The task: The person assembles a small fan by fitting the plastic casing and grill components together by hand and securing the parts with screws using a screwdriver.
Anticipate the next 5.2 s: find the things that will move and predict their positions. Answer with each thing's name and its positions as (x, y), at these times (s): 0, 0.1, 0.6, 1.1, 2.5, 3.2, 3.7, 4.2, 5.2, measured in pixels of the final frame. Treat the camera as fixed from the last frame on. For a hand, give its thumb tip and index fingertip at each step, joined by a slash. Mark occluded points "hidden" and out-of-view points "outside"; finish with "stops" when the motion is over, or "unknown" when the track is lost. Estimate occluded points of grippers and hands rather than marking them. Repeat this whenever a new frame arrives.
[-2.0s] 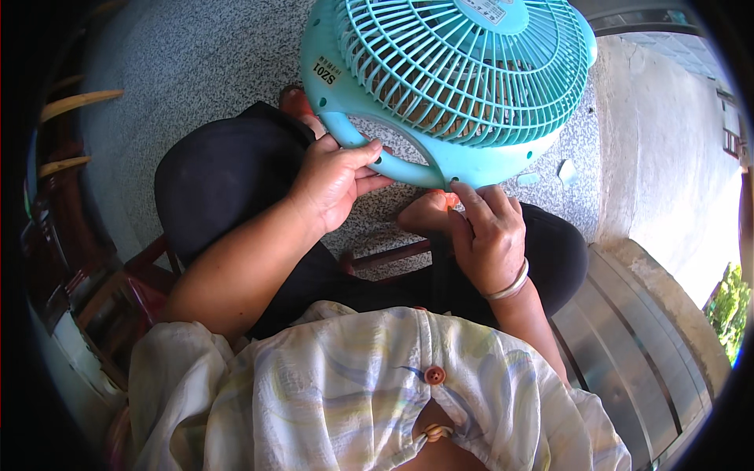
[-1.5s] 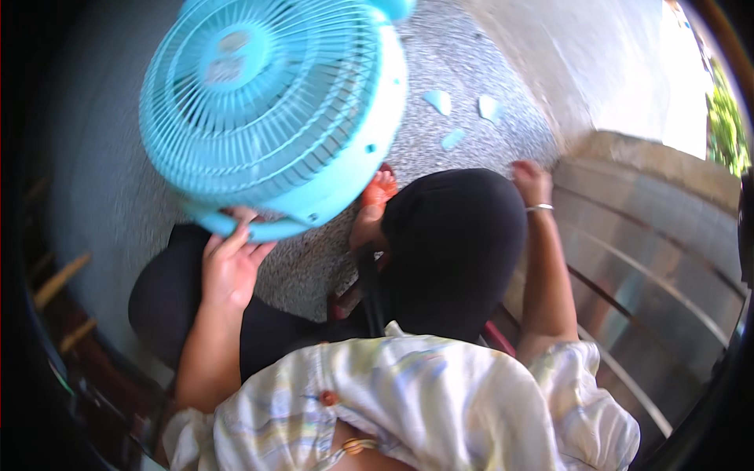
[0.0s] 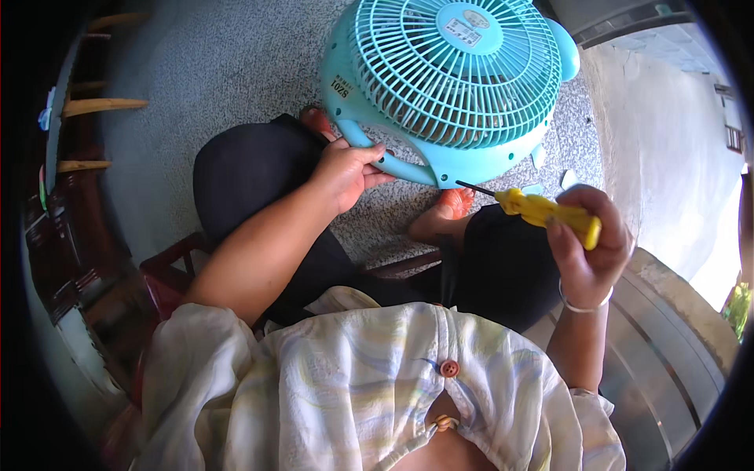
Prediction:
yellow-handled screwdriver: (536, 210) (518, 193) (502, 186) (503, 191) (490, 198) (492, 205) (493, 200) (493, 203) (490, 196)
right hand: (558, 223)/(572, 200) (534, 198)/(545, 177) (513, 190)/(525, 168) (515, 198)/(525, 178) (500, 221)/(515, 176) (500, 231)/(518, 183) (500, 227)/(523, 173) (500, 226)/(521, 177) (507, 219)/(519, 180)

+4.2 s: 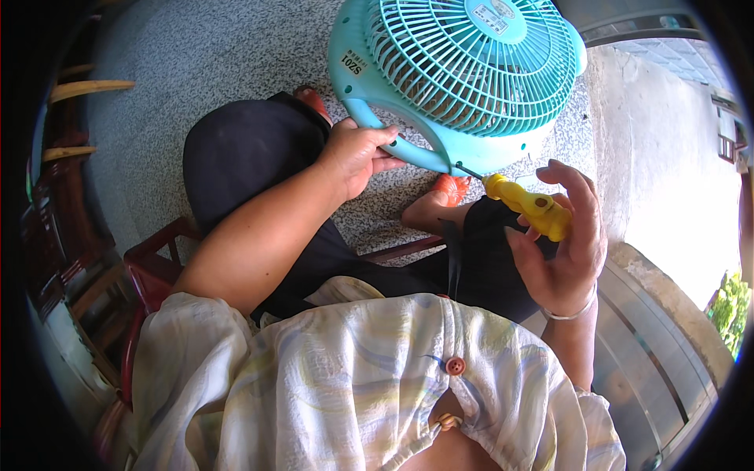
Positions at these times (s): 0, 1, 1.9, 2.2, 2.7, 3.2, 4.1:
yellow-handled screwdriver: (518, 198) (516, 191) (517, 207) (501, 206) (488, 197) (488, 203) (481, 190)
left hand: (395, 124)/(397, 122) (393, 123)/(396, 123) (392, 120)/(392, 119) (374, 97)/(381, 102) (363, 85)/(383, 97) (401, 119)/(402, 114) (398, 118)/(407, 117)
right hand: (522, 220)/(550, 175) (529, 214)/(548, 178) (519, 224)/(544, 203) (499, 224)/(527, 205) (488, 216)/(517, 195) (487, 220)/(513, 191) (484, 221)/(509, 179)

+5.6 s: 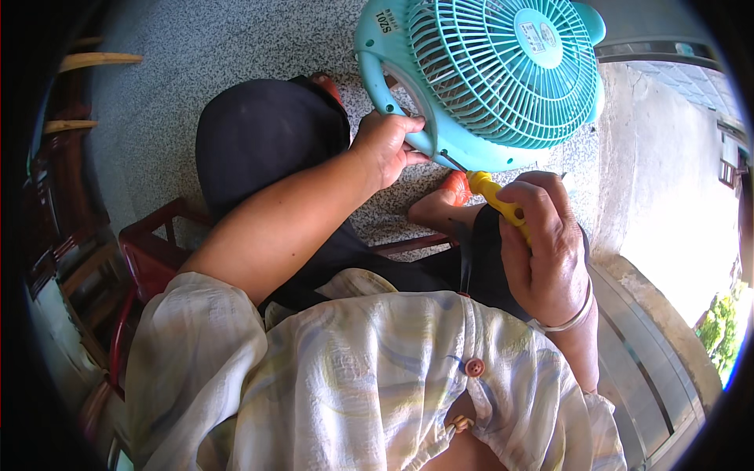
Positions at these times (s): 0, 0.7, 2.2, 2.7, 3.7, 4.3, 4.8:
yellow-handled screwdriver: (495, 194) (510, 193) (508, 202) (507, 199) (511, 201) (538, 209) (585, 217)
right hand: (515, 219)/(509, 190) (533, 211)/(538, 196) (498, 223)/(532, 193) (496, 227)/(535, 204) (514, 225)/(525, 198) (551, 232)/(555, 210) (600, 236)/(603, 223)

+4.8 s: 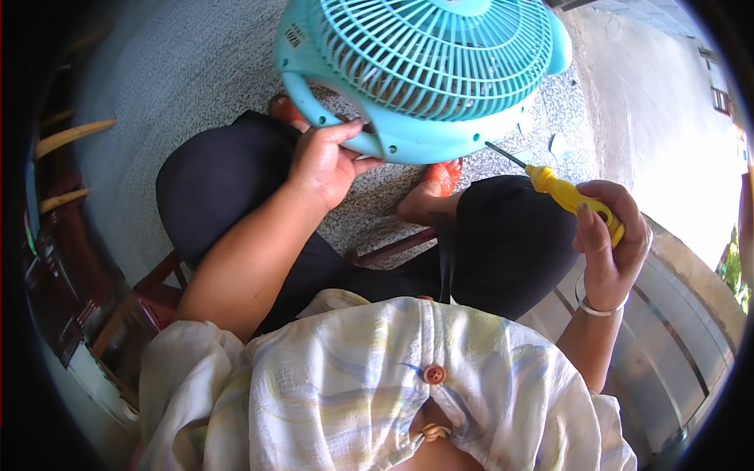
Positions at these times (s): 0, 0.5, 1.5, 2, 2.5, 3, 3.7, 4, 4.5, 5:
turquoise plastic fan: (418, 64) (418, 58) (409, 67) (411, 65) (407, 67) (400, 51) (362, 31) (383, 50) (412, 61) (421, 54)
yellow-handled screwdriver: (562, 192) (612, 201) (546, 137) (542, 133) (541, 134) (546, 209) (483, 228) (507, 219) (570, 194) (517, 167)
left hand: (359, 120)/(369, 115) (338, 118)/(343, 107) (333, 130)/(337, 110) (333, 126)/(333, 106) (331, 129)/(331, 108) (313, 130)/(318, 110) (286, 130)/(298, 111) (302, 133)/(312, 117) (334, 131)/(346, 117) (349, 125)/(359, 114)
right hand: (584, 211)/(586, 195) (632, 219)/(630, 211) (568, 129)/(556, 130) (557, 117)/(551, 124) (553, 118)/(547, 125) (546, 195)/(547, 183) (497, 197)/(501, 197) (501, 195)/(505, 196) (573, 172)/(577, 173) (488, 152)/(494, 147)

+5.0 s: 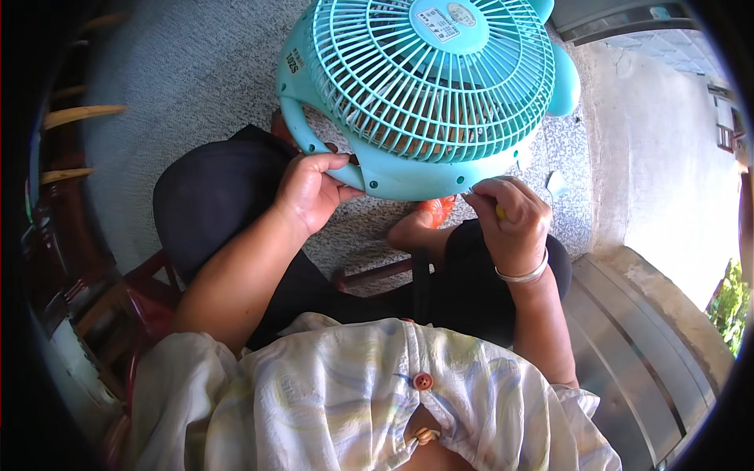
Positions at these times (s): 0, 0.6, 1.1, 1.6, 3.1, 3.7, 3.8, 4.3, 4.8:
yellow-handled screwdriver: (501, 213) (490, 198) (575, 230) (533, 212) (526, 221) (509, 211) (506, 211) (510, 210) (456, 184)
left hand: (341, 154)/(353, 143) (340, 156)/(350, 146) (333, 155)/(344, 139) (330, 158)/(342, 142) (328, 154)/(339, 137) (333, 150)/(339, 128) (333, 150)/(338, 128) (336, 140)/(344, 129) (319, 91)/(342, 99)
right hand: (474, 195)/(480, 191) (462, 187)/(467, 177) (623, 255)/(650, 230) (558, 232)/(578, 231) (546, 242)/(551, 232) (529, 235)/(532, 211) (516, 241)/(524, 211) (521, 226)/(539, 206) (469, 178)/(495, 175)

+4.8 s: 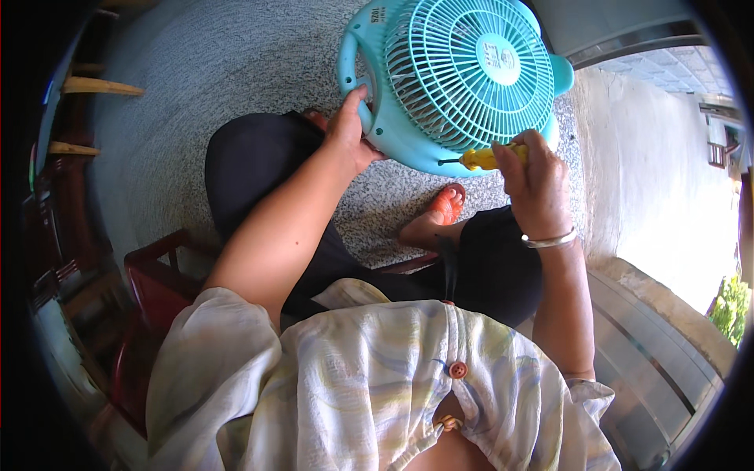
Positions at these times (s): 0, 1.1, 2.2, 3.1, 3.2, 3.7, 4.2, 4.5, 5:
yellow-handled screwdriver: (485, 158) (477, 160) (470, 155) (465, 157) (470, 155) (478, 159) (473, 140) (466, 145) (467, 147)
left hand: (369, 86)/(381, 98) (391, 106)/(402, 116) (387, 110)/(406, 119) (387, 109)/(404, 118) (388, 109)/(404, 118) (389, 108)/(407, 118) stops
right hand: (496, 152)/(513, 153) (488, 159)/(510, 158) (476, 168)/(494, 152) (462, 175)/(492, 153) (464, 166)/(493, 146) (480, 162)/(499, 134) (485, 141)/(495, 113) (477, 147)/(498, 131) (477, 149)/(503, 130)

